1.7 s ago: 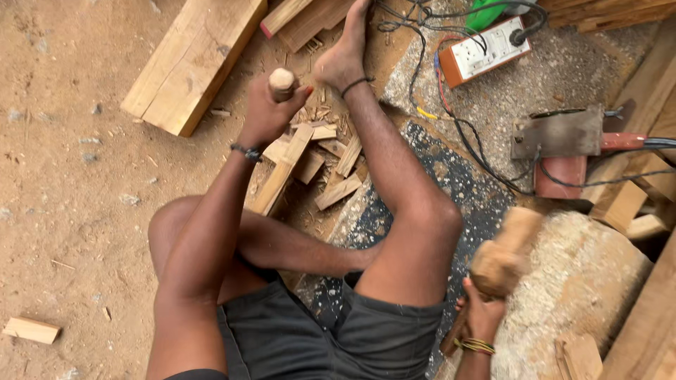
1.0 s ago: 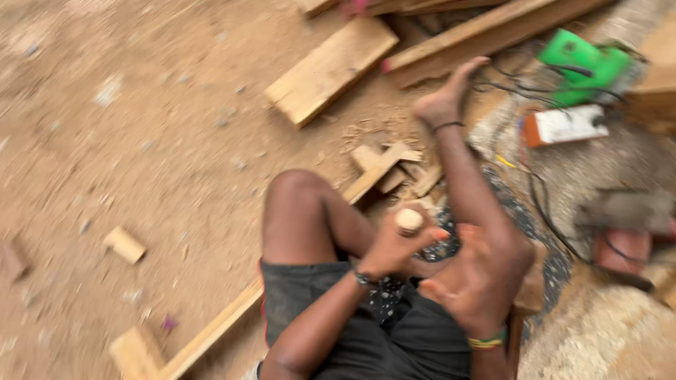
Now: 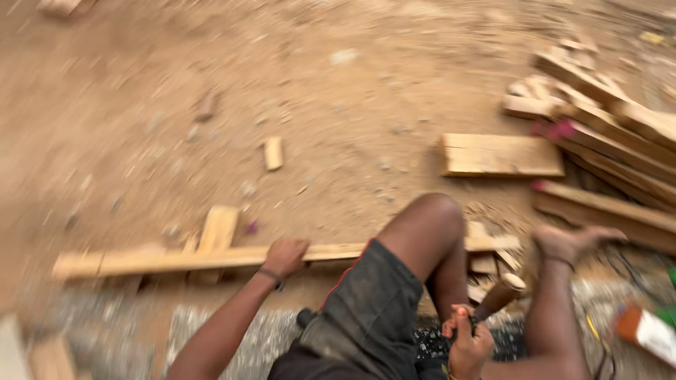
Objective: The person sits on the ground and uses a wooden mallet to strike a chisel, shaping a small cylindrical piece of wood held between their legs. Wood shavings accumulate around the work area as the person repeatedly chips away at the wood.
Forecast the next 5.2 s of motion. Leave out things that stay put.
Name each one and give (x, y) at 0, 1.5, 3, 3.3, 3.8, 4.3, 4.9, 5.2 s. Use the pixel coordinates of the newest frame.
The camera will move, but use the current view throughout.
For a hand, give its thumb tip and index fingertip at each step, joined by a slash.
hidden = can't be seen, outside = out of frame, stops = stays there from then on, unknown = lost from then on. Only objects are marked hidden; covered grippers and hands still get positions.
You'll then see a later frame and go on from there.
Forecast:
wooden-handled chisel: (488, 306) (522, 347) (507, 319) (522, 349) (506, 350) (491, 341) (485, 332) (481, 331)
long light wooden plank: (285, 254) (251, 179) (255, 227) (280, 229) (277, 247) (285, 239) (306, 232) (303, 230)
left hand: (308, 261)/(303, 250) (226, 173)/(227, 175) (307, 249)/(316, 250) (330, 249)/(341, 236) (331, 241)/(330, 230) (330, 235)/(328, 223) (336, 235)/(336, 223) (335, 237)/(335, 224)
right hand: (461, 310)/(455, 308) (496, 334)/(488, 336) (478, 311)/(472, 314) (491, 339)/(485, 341) (477, 340)/(469, 339) (468, 336)/(458, 334) (461, 328)/(453, 327) (465, 329)/(452, 326)

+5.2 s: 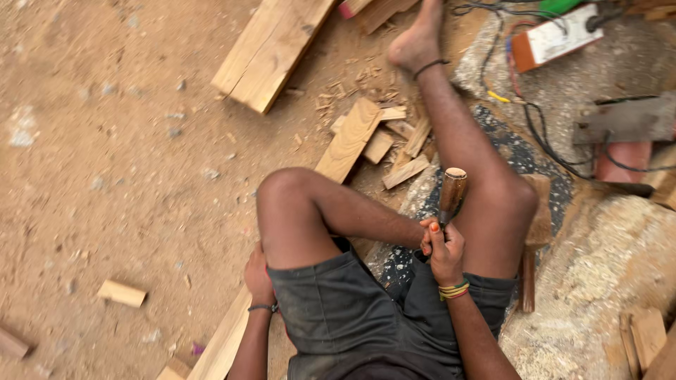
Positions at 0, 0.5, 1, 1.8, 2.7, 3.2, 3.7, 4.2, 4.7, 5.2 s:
wooden mallet: (537, 227) (537, 227) (537, 227) (557, 233) (633, 238) (535, 209) (534, 197) (520, 186) (520, 187) (637, 168)
wooden-handled chisel: (448, 206) (457, 202) (421, 165) (373, 115) (382, 109) (393, 138) (391, 101) (399, 104) (402, 115) (404, 112)
long light wooden plank: (238, 317) (246, 270) stops
left hand: (276, 254)/(265, 242) (279, 274)/(262, 237) (436, 191)/(440, 170) (394, 129)/(388, 115) (406, 120)/(379, 98) (405, 153)/(401, 136) (408, 115)/(399, 104) (419, 118)/(413, 110) (418, 131)/(416, 117) (422, 127)/(410, 118)
right hand: (434, 224)/(424, 225) (450, 224)/(431, 226) (390, 183)/(397, 173) (535, 259)/(556, 258) (588, 265)/(589, 265) (501, 253)/(507, 249) (498, 233)/(501, 234) (487, 223)/(490, 230) (489, 226)/(494, 231) outside/(663, 172)

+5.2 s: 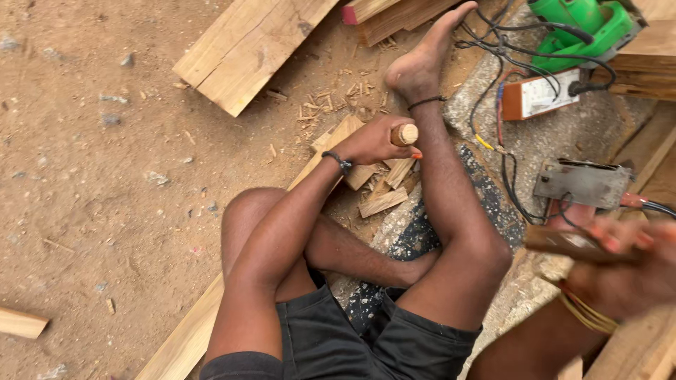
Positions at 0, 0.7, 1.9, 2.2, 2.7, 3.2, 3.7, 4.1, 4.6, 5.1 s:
wooden mallet: (602, 243) (551, 215) (562, 252) (593, 266) (481, 239) (526, 262) (520, 261) (513, 262) (512, 261) (504, 276)
wooden-handled chisel: (402, 136) (391, 152) (403, 186) (397, 181) (410, 185) (368, 94) (331, 130) (321, 133) (373, 116) (409, 151)
long light wooden plank: (203, 317) (203, 317) (203, 317) (203, 317) (203, 317) (203, 317) (207, 324) (204, 320) (349, 184) (347, 193)
left hand: (420, 159)/(406, 142) (405, 172)/(403, 154) (427, 194)/(429, 190) (427, 191)/(430, 186) (424, 188)/(429, 179) (399, 106)/(381, 86) (351, 131)/(344, 118) (341, 131)/(335, 128) (386, 131)/(379, 114) (419, 177)/(427, 155)
right hand: (647, 249)/(623, 253) (485, 246)/(496, 253) (486, 275)/(500, 275) (503, 278)/(513, 279) (437, 269)/(440, 275) (482, 286)/(482, 286) (474, 288)/(475, 286) (468, 290)/(472, 288) (466, 290)/(470, 286) (461, 307)/(464, 302)

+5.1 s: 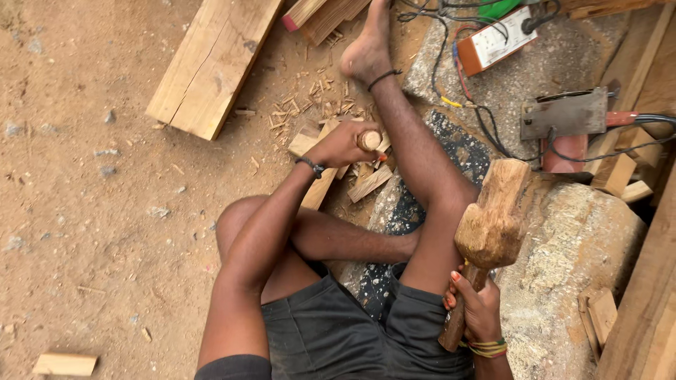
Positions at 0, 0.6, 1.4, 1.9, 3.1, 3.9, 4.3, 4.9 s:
wooden mallet: (489, 234) (485, 227) (492, 231) (494, 230) (491, 230) (489, 229) (478, 227) (481, 221)
wooden-handled chisel: (368, 140) (377, 159) (382, 159) (385, 151) (389, 159) (386, 158) (385, 156) (385, 152)
left hand: (383, 161)/(386, 140) (385, 178)/(391, 152) (391, 176)/(397, 154) (395, 171)/(395, 158) (398, 178)/(402, 154) (396, 177)/(392, 163) stops
right hand: (455, 274)/(459, 269) (449, 267)/(455, 263) (454, 270)/(460, 268) (456, 268)/(462, 266) (454, 269)/(461, 268) (453, 267)/(460, 267) (446, 267)/(453, 269) (442, 265)/(450, 263)

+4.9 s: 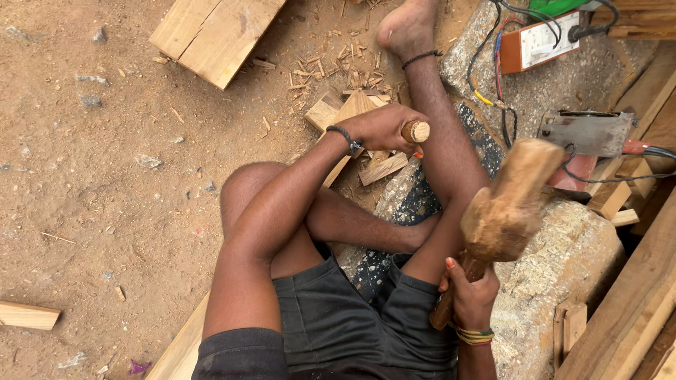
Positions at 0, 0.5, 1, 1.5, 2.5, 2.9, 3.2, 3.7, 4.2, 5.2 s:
wooden mallet: (500, 222) (569, 241) (515, 202) (517, 197) (537, 174) (517, 179) (502, 186) (504, 187) (511, 190) (517, 136)
wooden-handled chisel: (413, 132) (410, 144) (408, 139) (401, 119) (385, 113) (386, 113) (388, 113) (387, 113) (393, 134) hidden
left hand: (418, 158)/(415, 142) (414, 167)/(422, 143) (413, 162)/(424, 135) (411, 143)/(405, 130) (398, 134)/(392, 120) (398, 134)/(399, 117) (397, 131)/(398, 118) (394, 135)/(397, 121) (398, 148)/(403, 137) (360, 149)/(360, 140)
right hand: (450, 259)/(458, 258) (481, 259)/(497, 257) (452, 235)/(471, 231) (450, 250)/(461, 249) (438, 240)/(441, 235) (434, 242)/(433, 250) (431, 244)/(433, 250) (430, 244)/(431, 250) (437, 247)/(441, 245) (427, 215)/(453, 195)

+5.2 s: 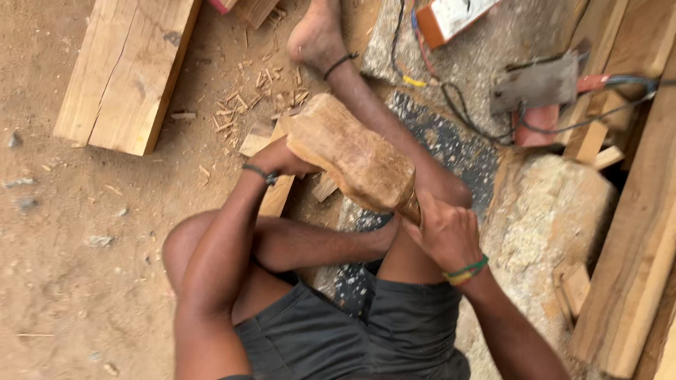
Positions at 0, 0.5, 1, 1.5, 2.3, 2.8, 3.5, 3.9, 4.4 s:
wooden mallet: (364, 167) (425, 157) (446, 152) (546, 180) outside stops
wooden-handled chisel: hidden hidden hidden (253, 114) (334, 162) (386, 177) (383, 174) (416, 188) (381, 191)
long light wooden plank: (277, 197) (277, 197) (277, 197) (277, 197) (277, 197) (277, 197) (277, 197) (277, 197) (290, 160)
left hand: (328, 165)/(328, 155) (317, 171)/(324, 151) (308, 170)/(308, 156) (284, 101)/(283, 100) (365, 147)/(349, 145) (420, 193)/(387, 160) (415, 197)/(388, 164) (419, 192)/(397, 157) (336, 206)/(321, 176)
right hand: (403, 217)/(424, 191) (410, 213)/(431, 185) (395, 204)/(410, 177) (446, 189)/(468, 180) outside outside outside outside outside

